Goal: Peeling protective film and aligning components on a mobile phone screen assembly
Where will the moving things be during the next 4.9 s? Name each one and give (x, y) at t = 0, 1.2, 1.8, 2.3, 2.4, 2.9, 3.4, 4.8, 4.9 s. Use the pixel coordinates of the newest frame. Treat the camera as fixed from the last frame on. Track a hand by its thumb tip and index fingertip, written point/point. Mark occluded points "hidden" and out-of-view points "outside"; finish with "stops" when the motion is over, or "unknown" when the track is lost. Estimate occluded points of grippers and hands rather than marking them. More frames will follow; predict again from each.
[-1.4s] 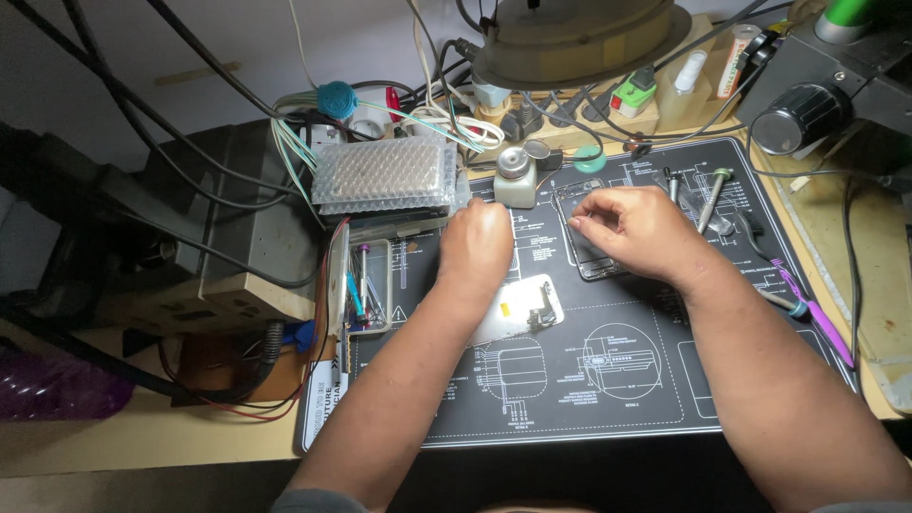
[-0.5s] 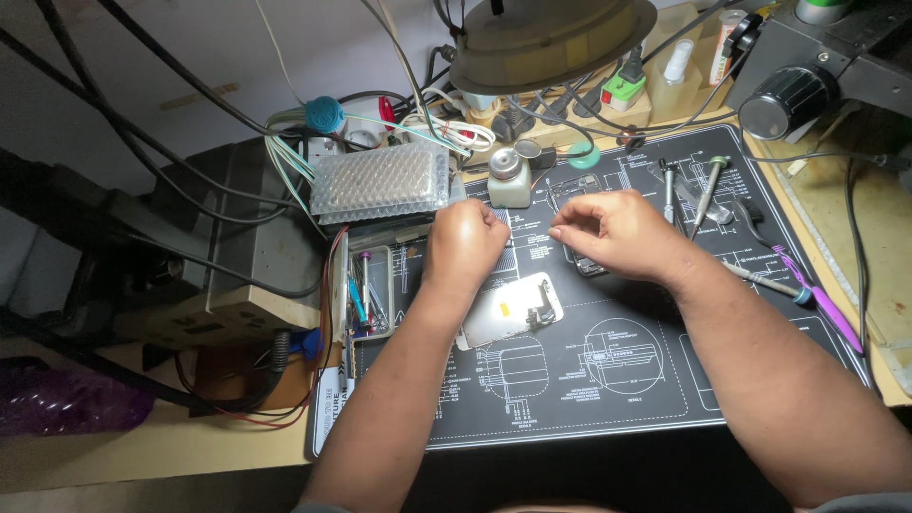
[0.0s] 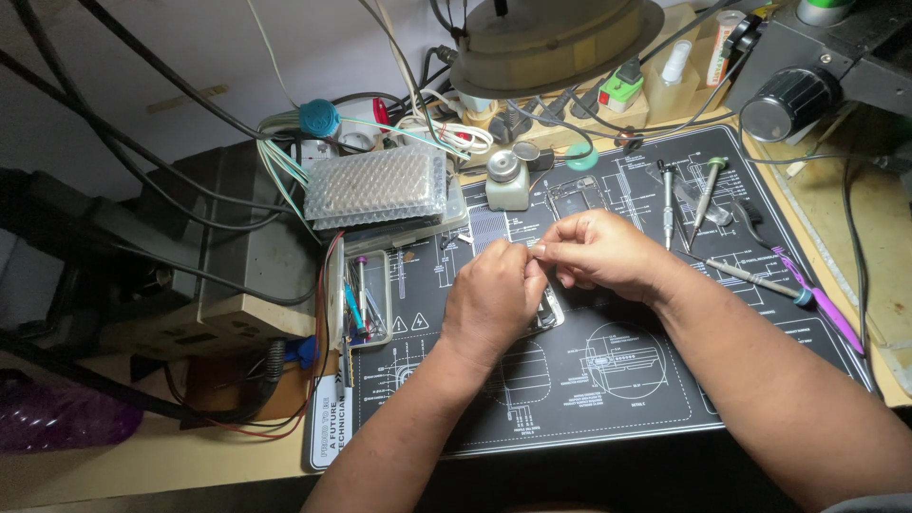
white phone screen assembly with metal backplate: (547, 308) (434, 259) (446, 269) (460, 280) (460, 281) (465, 280) stops
left hand: (525, 267)/(522, 272) (503, 284)/(514, 276) (505, 299)/(531, 293) (506, 306)/(528, 303) (507, 309)/(534, 303) (508, 317)/(540, 305) stops
right hand: (543, 255)/(540, 266) (561, 287)/(578, 299) (544, 280)/(558, 283) (548, 284)/(562, 287) (545, 285)/(562, 288) (541, 281)/(553, 284) (540, 281)/(554, 283) (545, 277)/(562, 284) (544, 277)/(561, 283)

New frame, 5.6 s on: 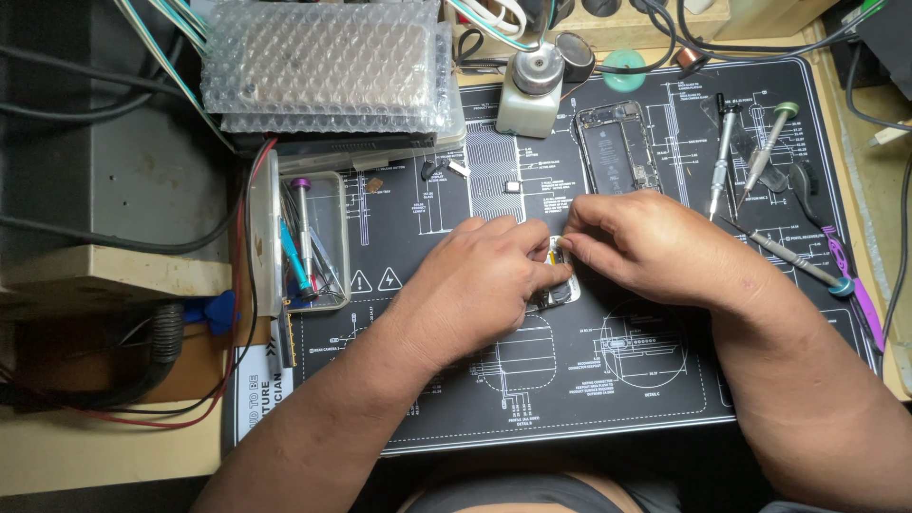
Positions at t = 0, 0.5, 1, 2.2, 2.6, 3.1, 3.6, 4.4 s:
left hand: (538, 271)/(554, 285) (547, 272)/(552, 286) (530, 286)/(558, 280) (532, 288)/(559, 279) (547, 289)/(564, 278) (541, 287)/(555, 280) (536, 289)/(553, 282) (522, 291)/(555, 276)
right hand: (575, 239)/(580, 244) (580, 239)/(589, 245) (582, 254)/(565, 242) (576, 261)/(568, 246) (579, 263)/(576, 250) (576, 263)/(582, 251) (575, 259)/(574, 245) (591, 256)/(585, 250)

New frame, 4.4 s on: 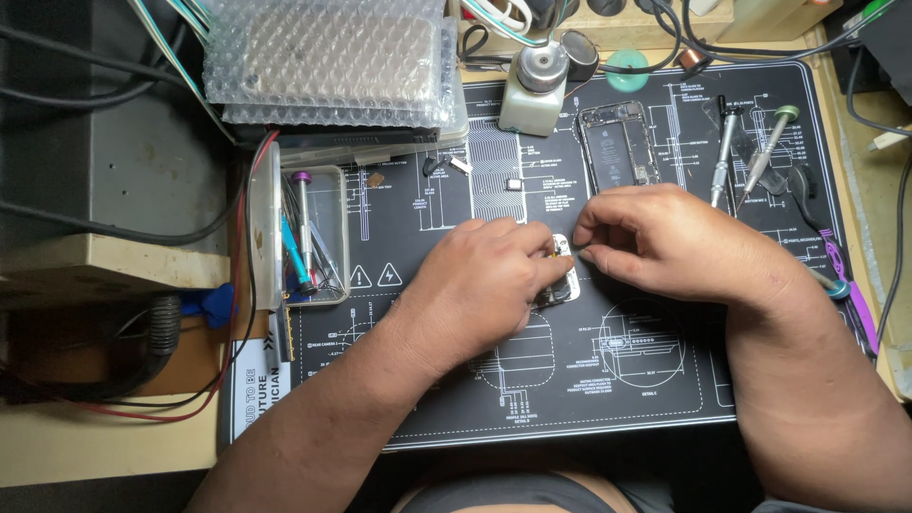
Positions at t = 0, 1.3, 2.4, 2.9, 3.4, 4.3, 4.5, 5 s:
left hand: (523, 289)/(556, 274) (525, 254)/(527, 232) (522, 256)/(523, 237) (523, 256)/(525, 234) (531, 256)/(524, 241) (556, 251)/(548, 249) (550, 247)/(546, 247) (537, 235)/(534, 241)
right hand: (592, 255)/(587, 248) (574, 269)/(569, 253) (571, 273)/(571, 249) (574, 272)/(577, 256) (572, 272)/(586, 264) (576, 270)/(588, 254) (581, 254)/(586, 249) (588, 248)/(583, 250)

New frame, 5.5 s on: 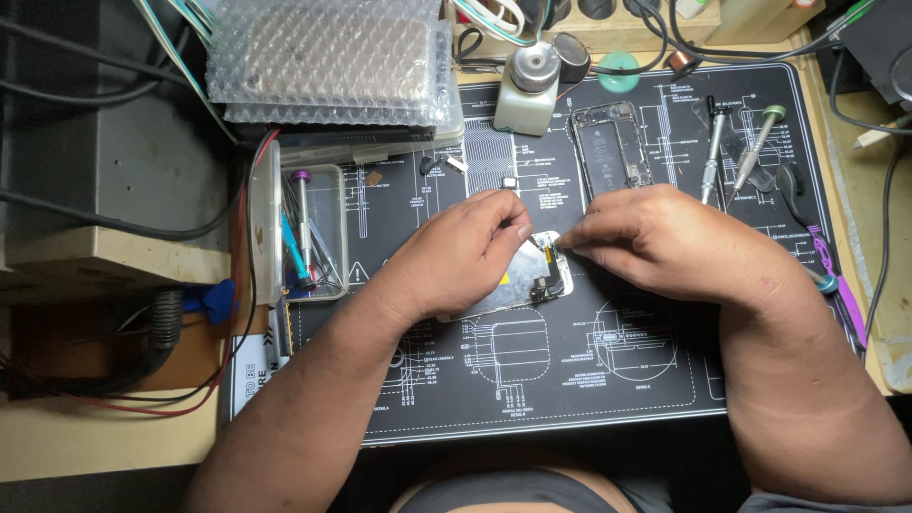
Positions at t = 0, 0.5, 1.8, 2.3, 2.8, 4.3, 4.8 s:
left hand: (522, 227)/(517, 240) (540, 264)/(534, 267) (538, 259)/(529, 262) (534, 259)/(525, 259) (531, 268)/(522, 268) (521, 281)/(522, 287) (521, 284)/(515, 291)
right hand: (584, 252)/(559, 248) (587, 254)/(566, 253) (587, 266)/(569, 263) (582, 267)/(555, 254) (584, 269)/(558, 258) (576, 276)/(558, 260) (575, 263)/(551, 246)

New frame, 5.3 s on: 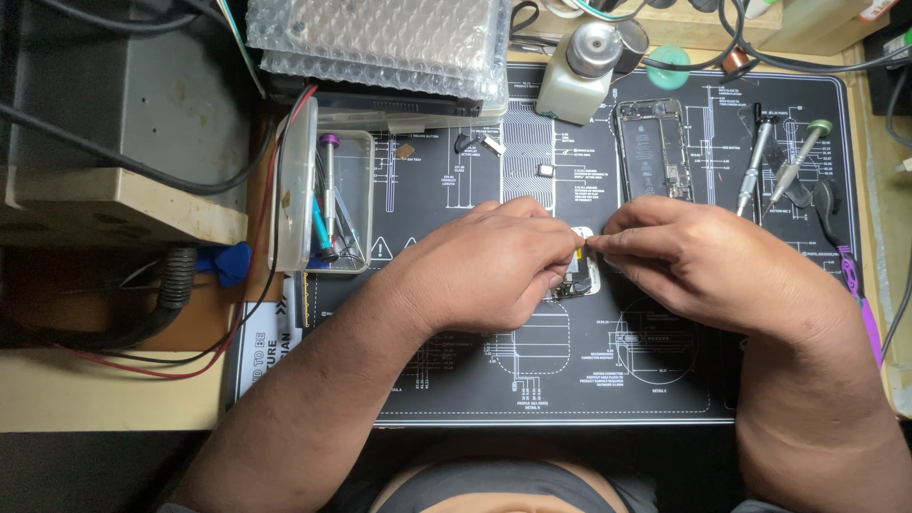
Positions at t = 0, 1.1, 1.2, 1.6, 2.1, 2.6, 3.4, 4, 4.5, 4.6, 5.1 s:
white phone screen assembly with metal backplate: (556, 276) (541, 283) (541, 283) (551, 288) (536, 286) (533, 280) (563, 283) (562, 281) (563, 281) (562, 281) (545, 284)
left hand: (556, 274)/(548, 280) (576, 233)/(573, 241) (572, 232)/(560, 241) (592, 233)/(579, 238) (589, 223)/(571, 234) (584, 226)/(574, 234) (592, 271)/(601, 269) (576, 274)/(569, 279) (570, 275)/(566, 277) (570, 273)/(561, 278) (563, 266)/(553, 271)
right hand: (615, 266)/(588, 253) (627, 262)/(606, 255) (627, 257)/(604, 250) (626, 258)/(605, 243) (623, 273)/(590, 252) (632, 269)/(619, 267) (625, 275)/(605, 271) (626, 276)/(598, 261) (626, 263)/(594, 246) (624, 265)/(591, 245) (612, 270)/(601, 259)

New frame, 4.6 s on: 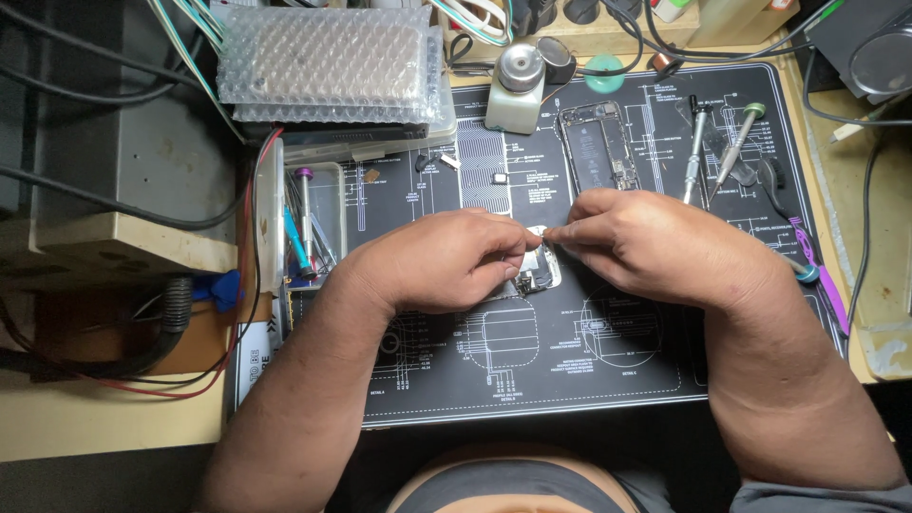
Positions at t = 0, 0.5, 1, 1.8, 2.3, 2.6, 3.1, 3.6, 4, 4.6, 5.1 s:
white phone screen assembly with metal backplate: (516, 275) (505, 280) (498, 283) stops
right hand: (572, 255)/(544, 241) (565, 262)/(556, 253) (566, 266)/(537, 241) (556, 273)/(540, 249) (559, 271)/(535, 256) (563, 264)/(539, 253) (560, 262)/(540, 249) (565, 265)/(539, 247) (566, 263)/(539, 247) (565, 264)/(538, 249) (553, 266)/(550, 256)

